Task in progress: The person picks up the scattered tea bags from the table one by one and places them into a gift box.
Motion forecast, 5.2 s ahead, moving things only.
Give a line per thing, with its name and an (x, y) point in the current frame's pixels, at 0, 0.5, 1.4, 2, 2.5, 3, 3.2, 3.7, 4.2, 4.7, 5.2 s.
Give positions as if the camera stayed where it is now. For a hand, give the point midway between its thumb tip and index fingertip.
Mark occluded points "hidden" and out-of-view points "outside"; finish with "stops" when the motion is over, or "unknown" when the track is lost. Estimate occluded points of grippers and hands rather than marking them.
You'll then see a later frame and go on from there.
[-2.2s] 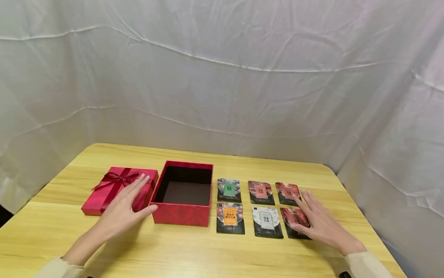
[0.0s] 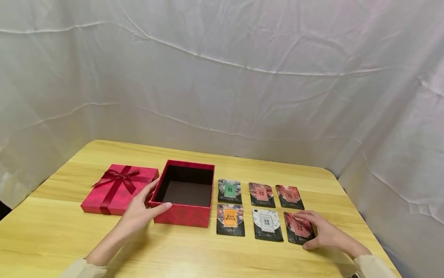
red and black tea bag: (299, 228) (300, 227) (290, 215) (272, 205) (261, 200) (252, 193) (248, 188) (236, 182) (223, 179) (206, 177) (191, 177)
right hand: (299, 231) (297, 228) (288, 216) (269, 205) (259, 201) (250, 194) (245, 190) (233, 182) (220, 179) (203, 177) (187, 176)

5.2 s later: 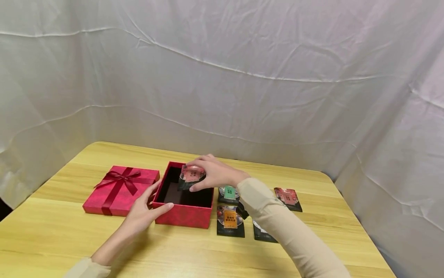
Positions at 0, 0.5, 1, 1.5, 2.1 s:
red and black tea bag: (192, 178) (182, 180) (179, 185) (178, 188) (179, 196)
right hand: (189, 177) (180, 180) (176, 186) (175, 188) unknown

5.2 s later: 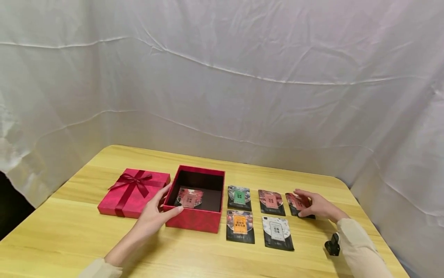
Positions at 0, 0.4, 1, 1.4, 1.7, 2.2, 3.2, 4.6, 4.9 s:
red and black tea bag: (299, 205) (299, 205) (301, 206) (301, 204) (300, 204) (292, 203) (275, 201) (251, 188) (243, 183)
right hand: (297, 203) (299, 207) (299, 207) (300, 205) (298, 203) (291, 202) (273, 201) (250, 188) (243, 185)

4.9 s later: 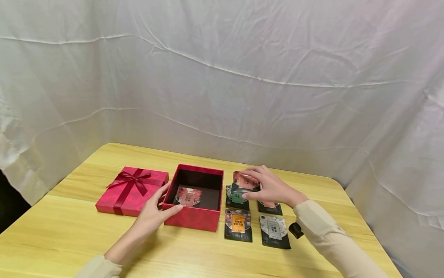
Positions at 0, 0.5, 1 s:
red and black tea bag: (245, 183) (235, 180) hidden
right hand: (242, 185) (231, 181) unknown

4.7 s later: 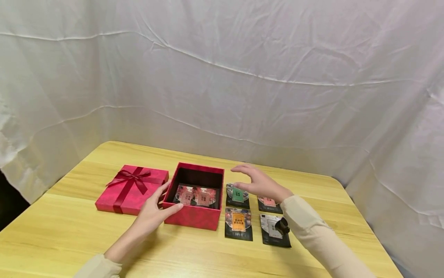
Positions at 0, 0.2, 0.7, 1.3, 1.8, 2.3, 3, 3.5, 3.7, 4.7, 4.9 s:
right hand: (233, 178) (239, 180) (250, 189) (263, 201) (273, 211) (277, 221) (278, 231) (277, 232) (277, 230) (274, 224) (275, 220)

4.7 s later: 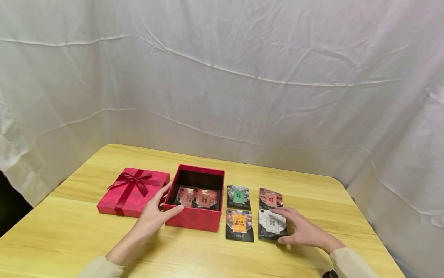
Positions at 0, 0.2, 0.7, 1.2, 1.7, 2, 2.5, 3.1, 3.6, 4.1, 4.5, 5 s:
white and black tea bag: (273, 225) (272, 221) (268, 211) (264, 199) (253, 189) (247, 186) (237, 184) (230, 184) (223, 183) (212, 181) (205, 181) (200, 185)
right hand: (275, 225) (276, 221) (271, 211) (266, 199) (257, 189) (251, 186) (240, 183) (233, 183) (227, 182) (215, 179) (207, 179) (201, 183)

